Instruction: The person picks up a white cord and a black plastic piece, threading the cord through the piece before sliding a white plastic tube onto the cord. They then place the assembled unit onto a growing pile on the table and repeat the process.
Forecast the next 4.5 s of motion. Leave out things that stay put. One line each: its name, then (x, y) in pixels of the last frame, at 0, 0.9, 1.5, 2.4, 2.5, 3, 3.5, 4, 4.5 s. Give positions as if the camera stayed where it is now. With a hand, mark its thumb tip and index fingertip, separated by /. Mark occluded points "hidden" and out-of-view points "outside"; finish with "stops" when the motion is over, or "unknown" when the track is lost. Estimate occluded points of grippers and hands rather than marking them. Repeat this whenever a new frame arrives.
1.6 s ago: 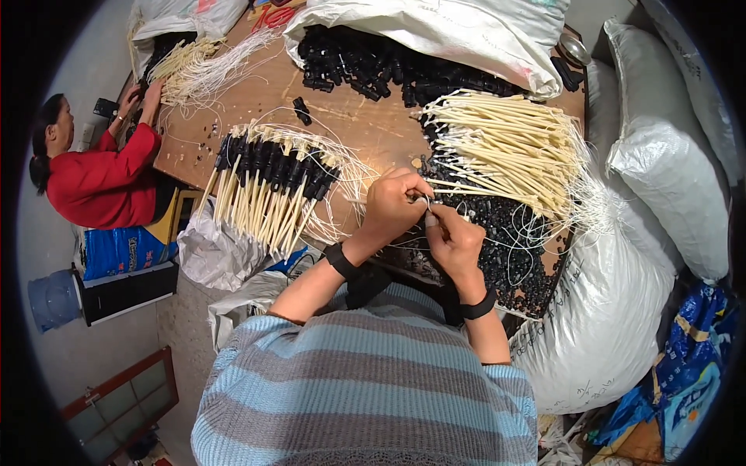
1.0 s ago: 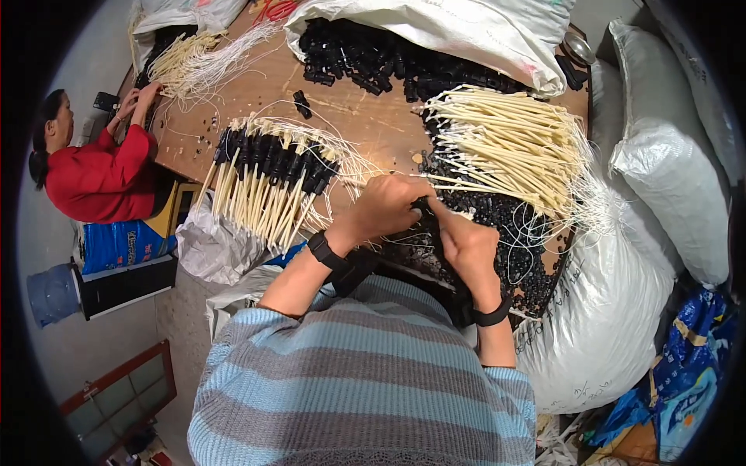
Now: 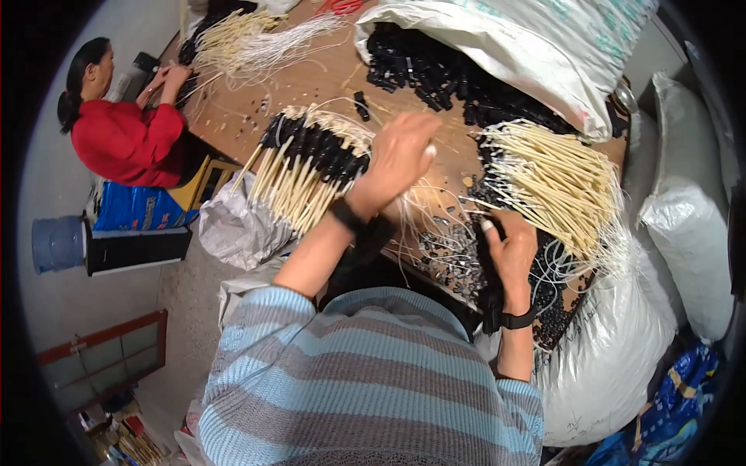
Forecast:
cream plastic rod with white cord: (504, 213) (499, 206) (472, 233) (419, 208) (416, 205) (416, 217) (420, 216) (430, 227) (439, 238)
black plastic sleeve: hidden (448, 186) (453, 220) (445, 210) (444, 209) (450, 228) (452, 228) (459, 237) (465, 245)
left hand: (426, 148)/(436, 120) (446, 198)/(456, 183) (446, 205)/(466, 211) (435, 214)/(453, 201) (429, 213)/(450, 202) (437, 228)/(461, 221) (453, 231)/(462, 225) (440, 239)/(446, 240) (446, 218)/(455, 208)
right hand: (489, 224)/(495, 214) (523, 225)/(529, 223) (479, 254)/(482, 229) (474, 237)/(475, 228) (477, 236)/(478, 226) (467, 238)/(468, 228) (471, 237)/(471, 228) (452, 248)/(450, 243) (478, 239)/(478, 239)

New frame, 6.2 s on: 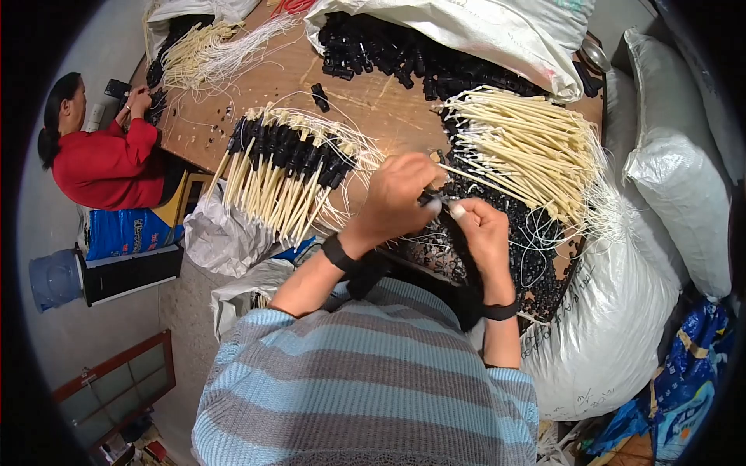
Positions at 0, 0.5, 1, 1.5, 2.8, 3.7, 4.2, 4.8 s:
cream plastic rod with white cord: (417, 200) (402, 199) (366, 197) (262, 161) hidden hidden hidden hidden
black plastic sleeve: (429, 199) (424, 198) (409, 199) (275, 136) hidden hidden hidden hidden
cream plastic rod with white cord: hidden hidden hidden hidden (466, 169) (429, 178) (406, 184) (411, 195)
black plastic sleeve: hidden hidden hidden hidden (420, 145) (435, 173) (427, 186) (435, 200)
left hand: (424, 188)/(430, 180) (412, 202)/(426, 185) (395, 197)/(409, 188) (294, 125)/(289, 96) (411, 155)/(423, 133) (428, 182)/(430, 171) (414, 190)/(435, 176) (428, 209)/(446, 196)
right hand: (450, 209)/(448, 203) (460, 217)/(434, 185) (419, 202)/(421, 184) (436, 188)/(441, 170) (496, 203)/(498, 193) (443, 214)/(450, 209) (459, 205)/(457, 195) (448, 212)/(448, 202)

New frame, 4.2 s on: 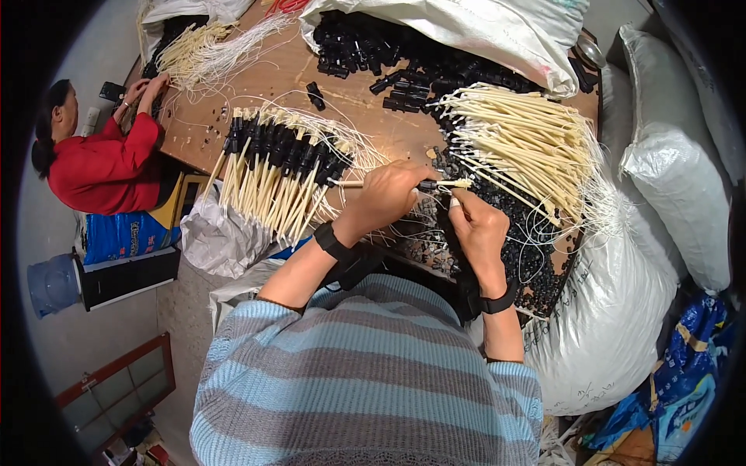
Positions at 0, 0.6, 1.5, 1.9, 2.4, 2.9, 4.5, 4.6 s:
cream plastic rod with white cord: (403, 183) (408, 194) (428, 206) (428, 209) (428, 201) hidden (244, 167) (249, 162)
black plastic sleeve: (424, 184) (433, 199) (450, 212) (450, 213) (449, 205) (444, 209) (256, 130) (265, 130)
left hand: (411, 189)/(432, 174) (425, 207)/(444, 194) (417, 169)/(428, 154) (414, 162)/(422, 150) (437, 184)/(442, 176) (436, 190)/(448, 170) (270, 133)/(256, 105) (276, 133)/(260, 101)
right hand: (456, 202)/(455, 192) (446, 210)/(446, 200) (462, 211)/(458, 209) (463, 212)/(461, 210) (460, 200)/(457, 203) (451, 197)/(449, 197) (433, 198)/(437, 179) (437, 197)/(442, 180)

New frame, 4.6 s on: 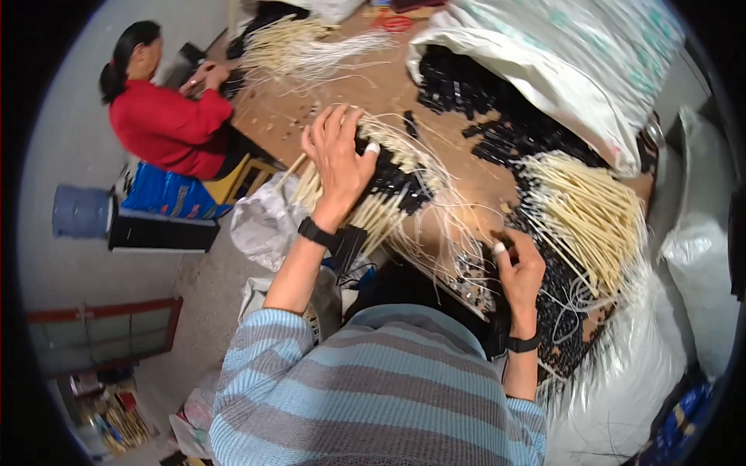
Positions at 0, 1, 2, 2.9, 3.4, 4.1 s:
cream plastic rod with white cord: hidden (515, 222) (451, 216) (464, 235) (461, 236) (460, 243)
black plastic sleeve: hidden (481, 202) (473, 209) (494, 245) (493, 250) hidden
left hand: (368, 148)/(360, 113) (484, 210)/(481, 198) (468, 220)/(473, 210) (481, 242)/(500, 237) (475, 244)/(500, 242) (490, 251)/(496, 252)
right hand: (500, 248)/(507, 233) (534, 260)/(534, 247) (562, 278)/(560, 286) (507, 258)/(509, 249) (505, 265)/(506, 256) (502, 263)/(502, 253)

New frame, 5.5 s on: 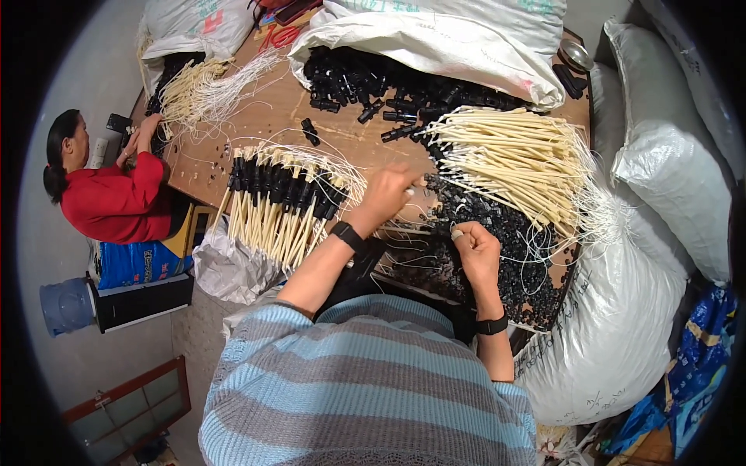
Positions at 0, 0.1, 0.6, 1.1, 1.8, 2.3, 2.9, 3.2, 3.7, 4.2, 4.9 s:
cream plastic rod with white cord: (417, 231) (416, 230) (422, 222) (416, 224) (405, 229) (368, 223) hidden hidden hidden hidden hidden
black plastic sleeve: (442, 233) (441, 232) (446, 225) (442, 226) (437, 227) (415, 218) hidden hidden hidden hidden hidden
cream plastic rod with white cord: hidden hidden hidden hidden hidden hidden hidden hidden (458, 204) (431, 208) (392, 215)
black plastic sleeve: (395, 134) (395, 134) (395, 134) (395, 134) (395, 134) (395, 134) (395, 134) (398, 153) (402, 182) (408, 193) (417, 210)
left hand: (408, 192)/(415, 183) (398, 186)/(405, 172) (420, 199)/(426, 185) (425, 221)/(438, 201) (423, 238)/(445, 221) (401, 224)/(413, 210) (390, 165)/(396, 145) (405, 154)/(402, 151) (398, 191)/(406, 173) (430, 247)/(440, 237) (410, 216)/(423, 200)
right hand: (453, 232)/(453, 234) (453, 229)/(452, 232) (455, 221)/(452, 223) (446, 217)/(446, 212) (462, 227)/(457, 212) (418, 224)/(423, 210) (472, 206)/(476, 196) (522, 217)/(523, 212) (482, 242)/(482, 233) (446, 227)/(449, 220) (445, 229)/(444, 220)

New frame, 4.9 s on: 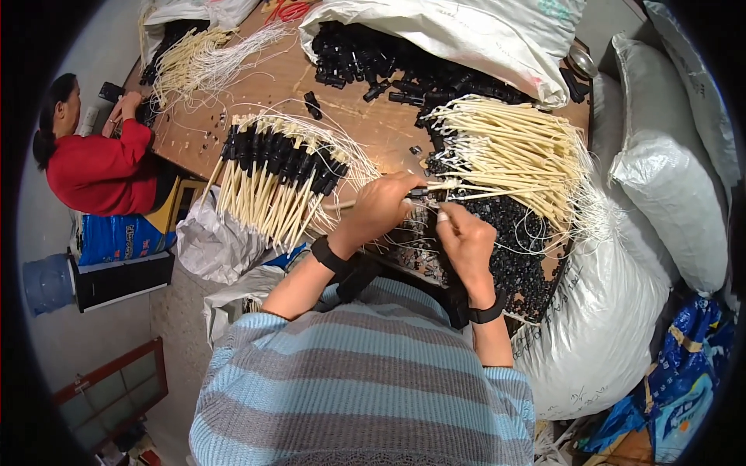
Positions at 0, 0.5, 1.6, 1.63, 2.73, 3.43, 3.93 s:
cream plastic rod with white cord: (390, 196) (382, 203) (417, 220) (417, 219) hidden (416, 208) (395, 211)
black plastic sleeve: (416, 192) (420, 207) (446, 223) (446, 222) hidden (446, 214) (433, 210)
left hand: (408, 198)/(423, 183) (401, 211)/(425, 199) (408, 154)/(418, 142) (407, 154)/(417, 142) (427, 204)/(433, 197) (432, 220)/(453, 205) (425, 215)/(436, 202)
right hand: (443, 213)/(443, 204) (436, 216)/(435, 208) (458, 217)/(455, 219) (459, 217)/(455, 218) (442, 211)/(443, 202) (468, 221)/(467, 204) (461, 227)/(450, 207)

